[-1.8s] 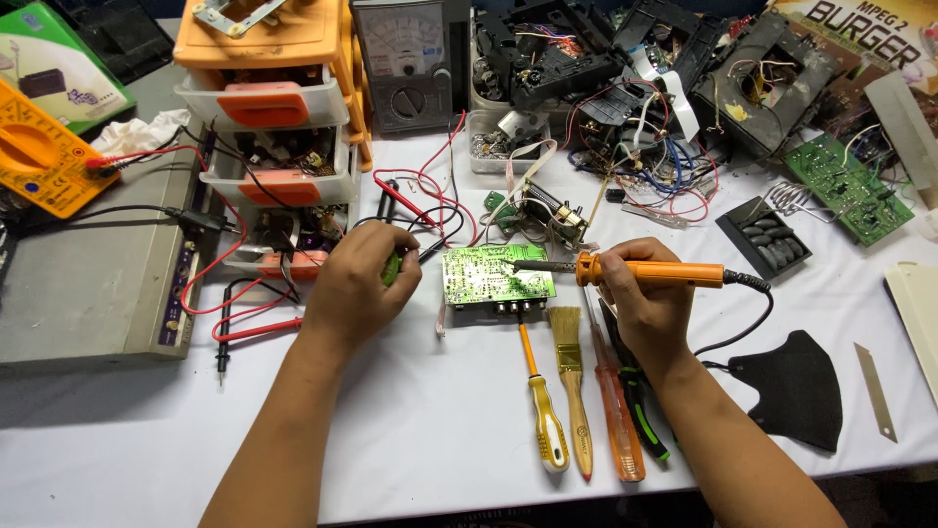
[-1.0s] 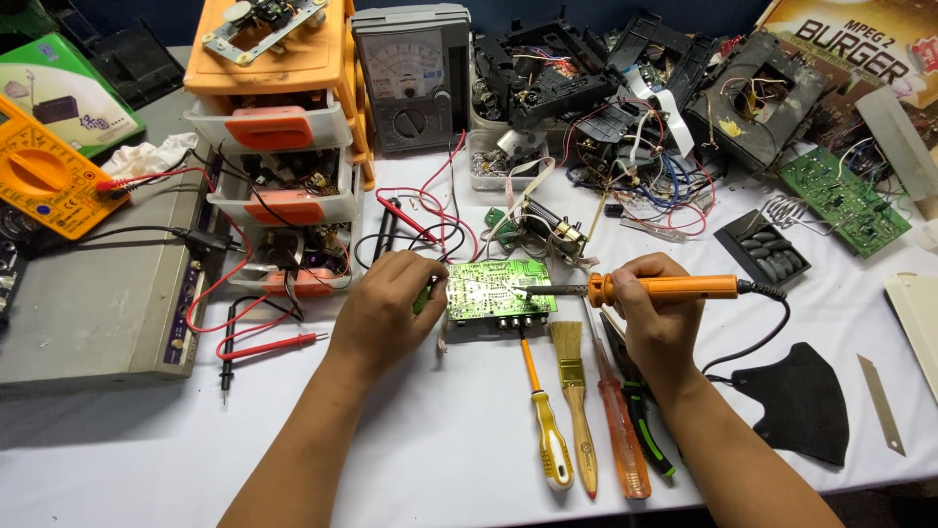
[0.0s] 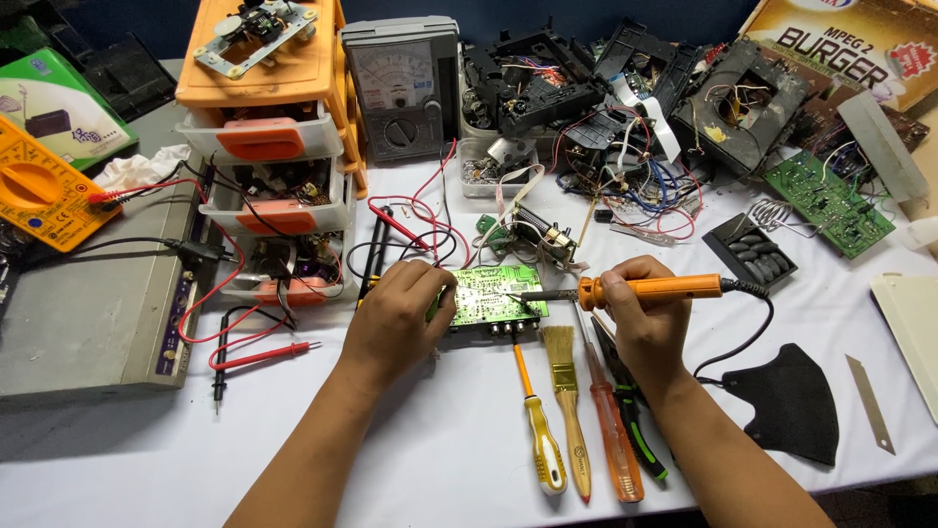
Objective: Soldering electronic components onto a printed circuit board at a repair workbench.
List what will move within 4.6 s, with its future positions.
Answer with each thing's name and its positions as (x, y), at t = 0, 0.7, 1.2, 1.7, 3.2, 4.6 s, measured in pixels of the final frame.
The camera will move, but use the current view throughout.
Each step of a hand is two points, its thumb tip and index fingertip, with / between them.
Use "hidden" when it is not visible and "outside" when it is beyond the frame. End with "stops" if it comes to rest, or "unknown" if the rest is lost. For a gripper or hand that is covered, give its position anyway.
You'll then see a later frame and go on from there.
orange soldering iron: (619, 292) (619, 291) (624, 287) (617, 288) (614, 288) (695, 241)
green spool of solder wire: (435, 305) (437, 306) (435, 307) (435, 308) (435, 305) (378, 293)
left hand: (453, 292)/(453, 280) (453, 293)/(456, 279) (451, 290)/(455, 280) (450, 287)/(454, 279) (451, 286)/(455, 277) (397, 271)/(398, 267)
right hand: (613, 264)/(608, 281) (611, 268)/(606, 284) (617, 263)/(610, 279) (609, 264)/(604, 281) (609, 265)/(604, 281) (690, 219)/(684, 233)

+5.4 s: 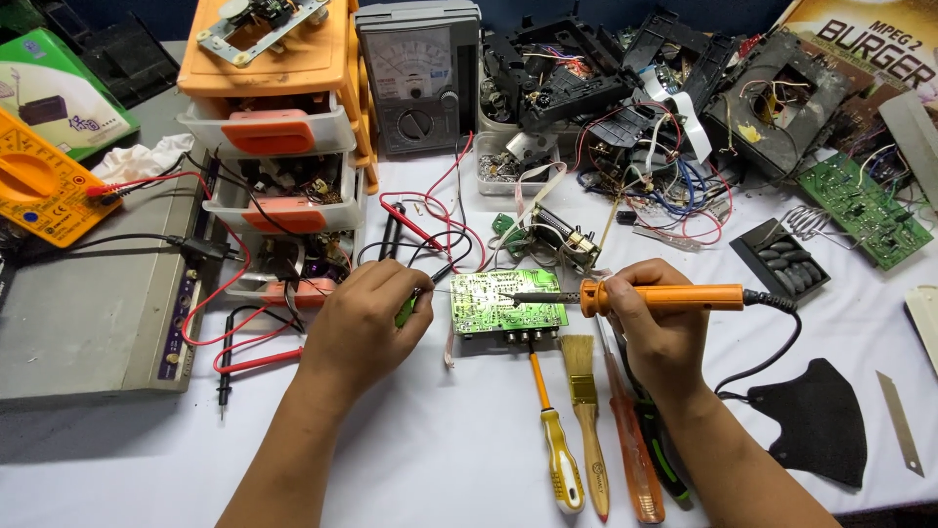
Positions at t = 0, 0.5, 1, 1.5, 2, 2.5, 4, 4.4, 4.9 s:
orange soldering iron: (627, 298) (614, 300) (611, 302) (610, 306) (718, 280) hidden outside stops
green spool of solder wire: (406, 308) (420, 310) (422, 310) (423, 310) (396, 305) (376, 307) (379, 308) (400, 314) (454, 337)
left hand: (423, 293)/(429, 286) (436, 294)/(441, 290) (436, 293)/(442, 288) (437, 294)/(443, 289) (414, 282)/(418, 280) (395, 280)/(401, 278) (403, 284)/(410, 279) (424, 284)/(425, 270) (468, 333)/(463, 272)
right hand: (613, 273)/(607, 287) (601, 273)/(594, 287) (598, 276)/(593, 289) (597, 282)/(591, 293) (706, 251)/(697, 263) unknown

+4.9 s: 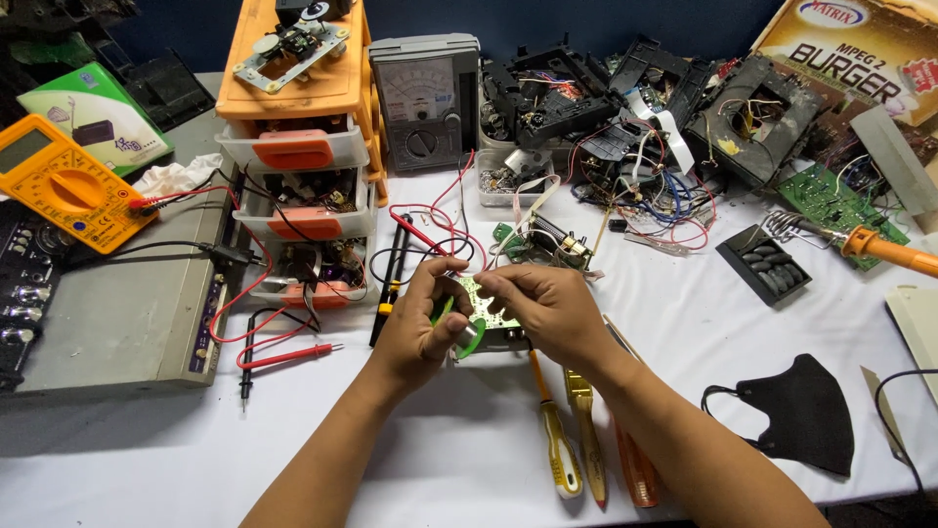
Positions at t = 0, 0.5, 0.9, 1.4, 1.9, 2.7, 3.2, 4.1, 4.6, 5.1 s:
orange soldering iron: (882, 249) (882, 249) (882, 249) (882, 249) (882, 249) (882, 249) (882, 249) (882, 249) (895, 255) (850, 249)
green spool of solder wire: (457, 326) (467, 330) (478, 326) (460, 313) (466, 309) (445, 311) (432, 309) (400, 292) (402, 294) (394, 289)
left hand: (469, 319)/(465, 270) (476, 322)/(481, 295) (490, 335)/(487, 307) (470, 314)/(475, 289) (474, 322)/(467, 291) (456, 320)/(458, 281) (444, 315)/(445, 300) (406, 284)/(405, 281) (408, 283)/(407, 280) (413, 282)/(403, 267)
right hand: (490, 278)/(476, 280) (510, 268)/(496, 285) (531, 256)/(508, 269) (470, 341)/(460, 278) (477, 340)/(472, 280) (490, 292)/(477, 267) (509, 308)/(502, 309) (892, 266)/(890, 296) (919, 242)/(910, 245) unknown

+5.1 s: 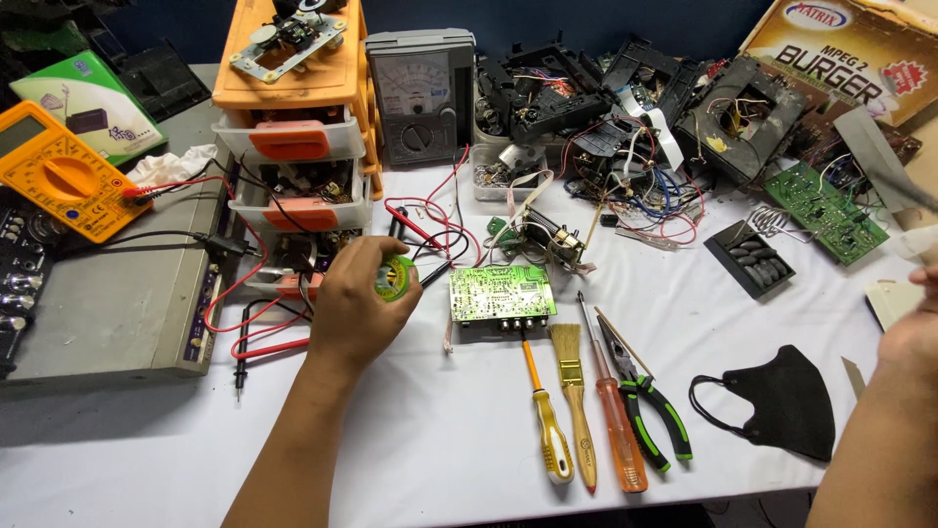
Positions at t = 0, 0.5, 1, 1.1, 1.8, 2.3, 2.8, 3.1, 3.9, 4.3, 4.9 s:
orange soldering iron: (830, 234) (732, 209) (619, 255) (618, 260) (590, 272) (587, 273) (583, 274) (578, 273) stops
green spool of solder wire: (391, 277) (361, 254) (362, 262) (363, 263) (383, 274) (403, 289) stops
left hand: (409, 271)/(401, 255) (386, 244)/(371, 221) (405, 250)/(362, 234) (406, 252)/(367, 238) (400, 270)/(389, 251) (414, 294)/(416, 264) stops

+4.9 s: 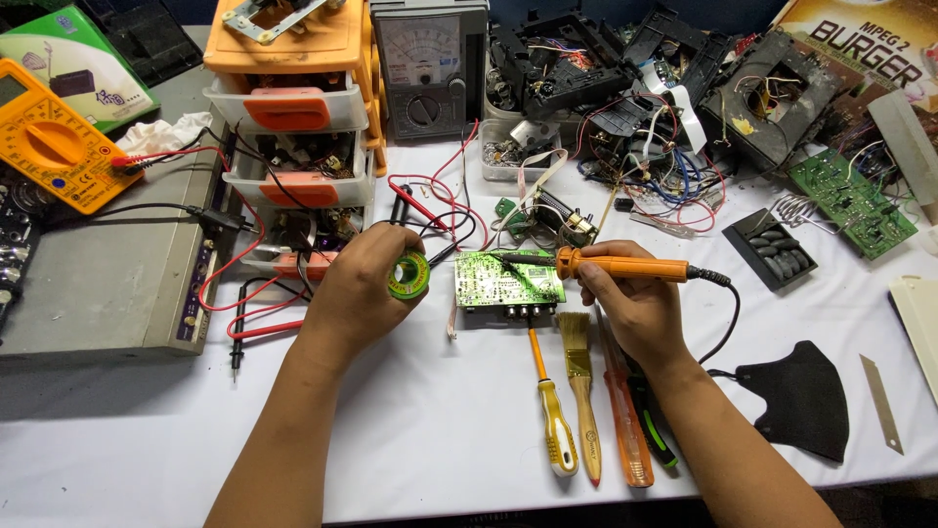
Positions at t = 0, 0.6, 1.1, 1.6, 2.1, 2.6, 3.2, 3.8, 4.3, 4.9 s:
orange soldering iron: (594, 264) (593, 265) (593, 266) (593, 265) (592, 267) (599, 265) (613, 261) stops
green spool of solder wire: (407, 274) (409, 277) (408, 278) (407, 276) (408, 277) (404, 277) (407, 277) (400, 271) (396, 268) (400, 257)
left hand: (419, 282)/(421, 249) (419, 283)/(424, 249) (421, 284)/(425, 250) (421, 285)/(424, 250) (420, 284)/(424, 251) (417, 284)/(421, 250) (420, 285)/(424, 250) (418, 279)/(416, 244) (420, 271)/(406, 239) (418, 267)/(408, 228)
right hand: (582, 265)/(580, 252) (582, 265)/(581, 253) (584, 266)/(581, 253) (584, 265)/(581, 252) (582, 268)/(579, 254) (590, 264)/(586, 251) (604, 257)/(601, 250) stops

